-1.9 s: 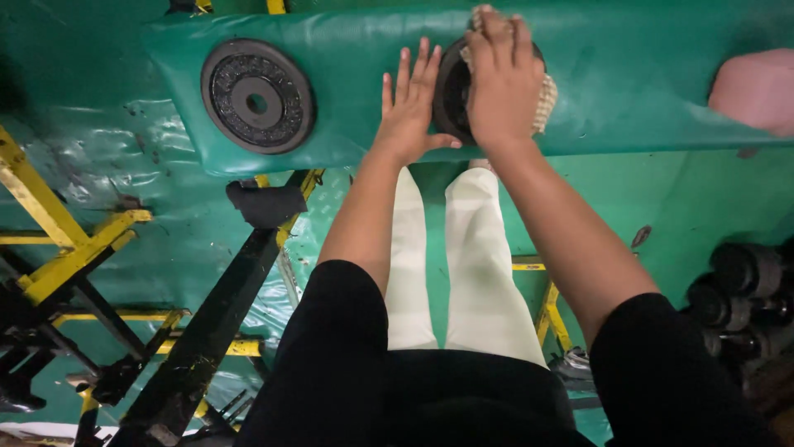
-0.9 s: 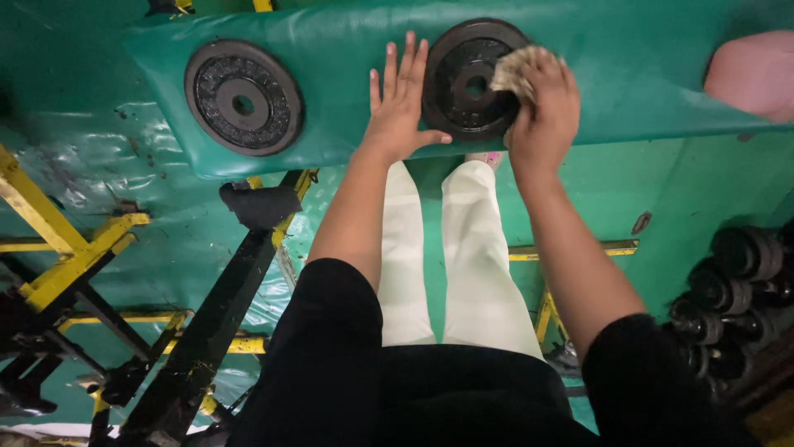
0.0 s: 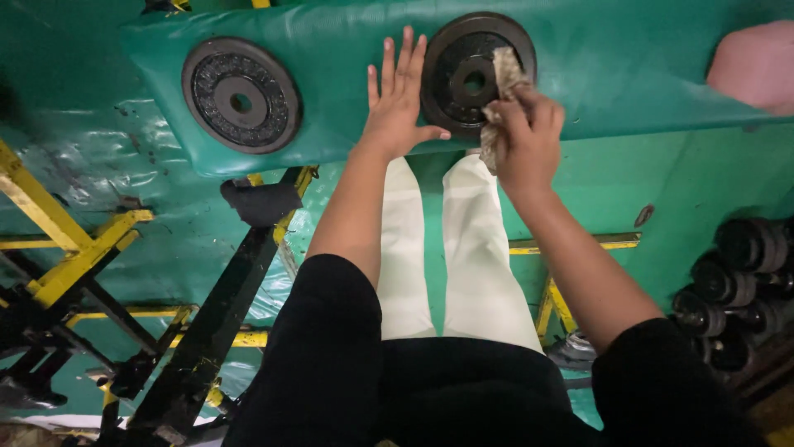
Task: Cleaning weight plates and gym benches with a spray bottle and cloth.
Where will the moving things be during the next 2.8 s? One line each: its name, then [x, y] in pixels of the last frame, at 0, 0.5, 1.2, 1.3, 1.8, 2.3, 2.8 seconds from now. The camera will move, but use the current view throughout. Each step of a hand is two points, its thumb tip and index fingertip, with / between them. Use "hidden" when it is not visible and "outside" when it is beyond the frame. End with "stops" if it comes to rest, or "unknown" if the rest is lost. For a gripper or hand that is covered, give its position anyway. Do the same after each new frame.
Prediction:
small black weight plate: [478, 76] [478, 76] [478, 76] [483, 85] [486, 91] [491, 111] [528, 55]
beige patterned cleaning cloth: [502, 106] [465, 99] [484, 107] [485, 109] [484, 111] [511, 116] [552, 99]
left hand: [444, 140]/[420, 40] [441, 143]/[420, 41] [439, 133]/[476, 43] [438, 132]/[485, 42] [442, 138]/[480, 61] [486, 162]/[457, 78] [497, 53]/[480, 29]
right hand: [507, 126]/[500, 104] [461, 128]/[446, 104] [459, 157]/[447, 113] [459, 154]/[447, 109] [463, 147]/[459, 116] [505, 168]/[506, 125] [547, 72]/[561, 50]

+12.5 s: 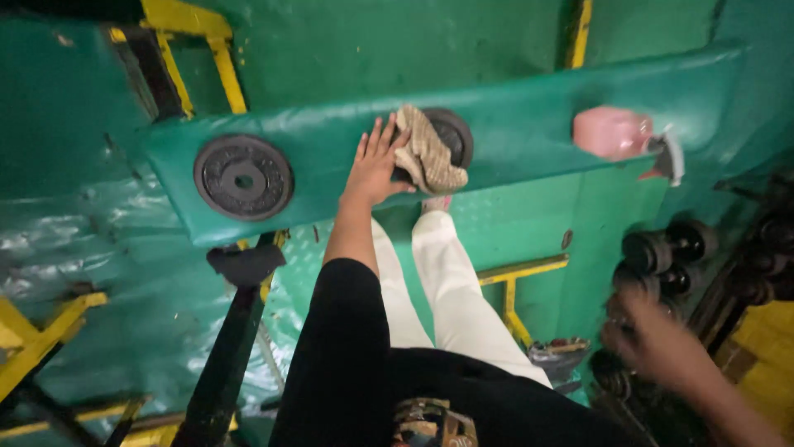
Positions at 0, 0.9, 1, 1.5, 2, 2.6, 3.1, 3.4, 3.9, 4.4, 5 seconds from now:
small black weight plate: [437, 147] [437, 147] [437, 147] [437, 147] [427, 151] [418, 181] [415, 167] [404, 177] [380, 182] [345, 241] [400, 284]
beige patterned cleaning cloth: [426, 151] [467, 136] [460, 151] [456, 170] [458, 162] [454, 165] [437, 154] [431, 177] [392, 207] [417, 159] [434, 164]
left hand: [411, 192]/[408, 127] [409, 192]/[401, 118] [411, 192]/[402, 119] [424, 180]/[410, 116] [431, 184]/[457, 108] [424, 184]/[418, 158] [407, 178]/[401, 158] [395, 151]/[365, 140] [368, 159]/[356, 144] [319, 226]/[308, 209] [362, 289]/[337, 272]
right hand: [585, 298]/[594, 258] [472, 149]/[478, 117] [466, 164]/[474, 135] [458, 180]/[479, 153] [473, 176]/[466, 139] [469, 174]/[462, 145] [455, 172]/[446, 138] [434, 194]/[432, 167] [388, 192]/[384, 167] [398, 185]/[411, 139] [441, 318]/[416, 231]

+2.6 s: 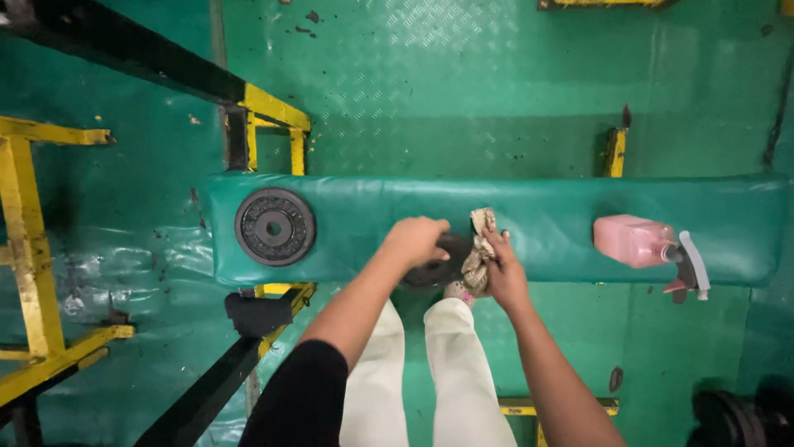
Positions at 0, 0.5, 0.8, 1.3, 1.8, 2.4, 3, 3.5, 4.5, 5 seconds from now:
small black weight plate: [439, 260] [433, 239] [423, 248] [400, 251] [356, 302] [393, 347] outside outside outside outside
beige patterned cleaning cloth: [479, 252] [455, 230] [448, 252] [406, 274] [437, 233] [452, 241] [452, 241] hidden hidden hidden
left hand: [444, 262]/[441, 237] [425, 249]/[421, 228] [418, 223]/[392, 210] [393, 229]/[387, 216] [334, 280]/[330, 264] [353, 341]/[335, 321] outside outside outside outside
right hand: [492, 263]/[487, 233] [471, 249]/[464, 215] [449, 269]/[449, 242] [405, 260]/[405, 235] [417, 256]/[433, 214] [430, 397]/[416, 289] outside outside outside outside

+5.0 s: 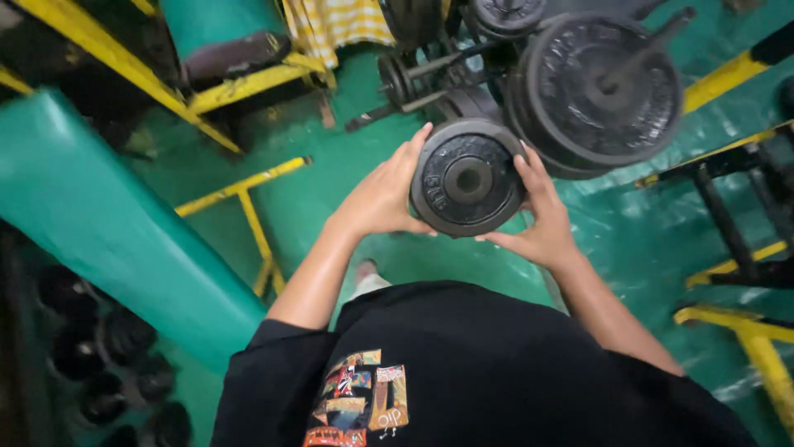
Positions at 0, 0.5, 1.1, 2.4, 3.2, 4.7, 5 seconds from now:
small black weight plate: [468, 178] [462, 99] [494, 61] outside outside outside outside
left hand: [432, 237]/[427, 123] [416, 152]/[435, 37] [437, 98]/[491, 4] outside outside outside outside
right hand: [482, 240]/[521, 156] [462, 168]/[506, 87] [475, 119]/[536, 57] outside outside outside outside

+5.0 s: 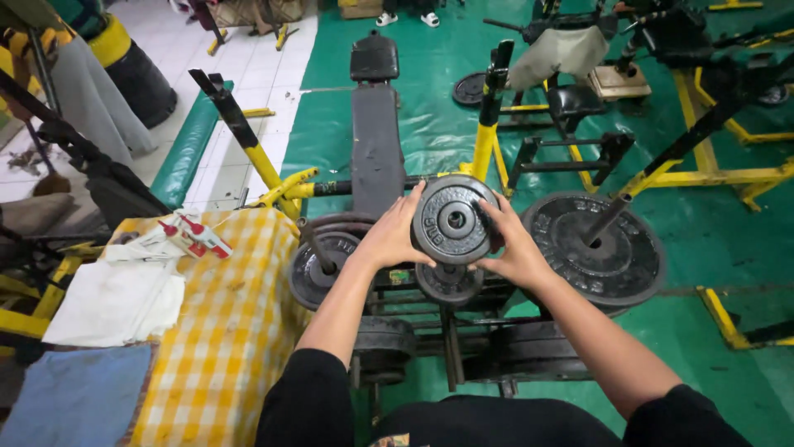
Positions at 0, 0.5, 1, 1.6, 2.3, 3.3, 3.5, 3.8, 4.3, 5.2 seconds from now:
small black weight plate: [455, 220] [454, 217] [452, 217] [453, 225] [452, 231] [449, 251] [449, 254] [448, 258] [448, 262] [448, 269]
left hand: [434, 266]/[420, 179] [430, 265]/[420, 179] [430, 264]/[421, 180] [431, 272]/[419, 192] [431, 275]/[419, 197] [431, 290]/[419, 220] [432, 294]/[419, 224] [432, 297]/[417, 230] [433, 302]/[417, 236] [435, 307]/[418, 245]
right hand: [473, 266]/[481, 198] [471, 266]/[481, 197] [471, 265]/[486, 194] [470, 273]/[482, 206] [469, 276]/[481, 210] [467, 290]/[474, 231] [467, 293]/[472, 235] [467, 296]/[470, 239] [467, 300]/[466, 242] [465, 309]/[461, 253]

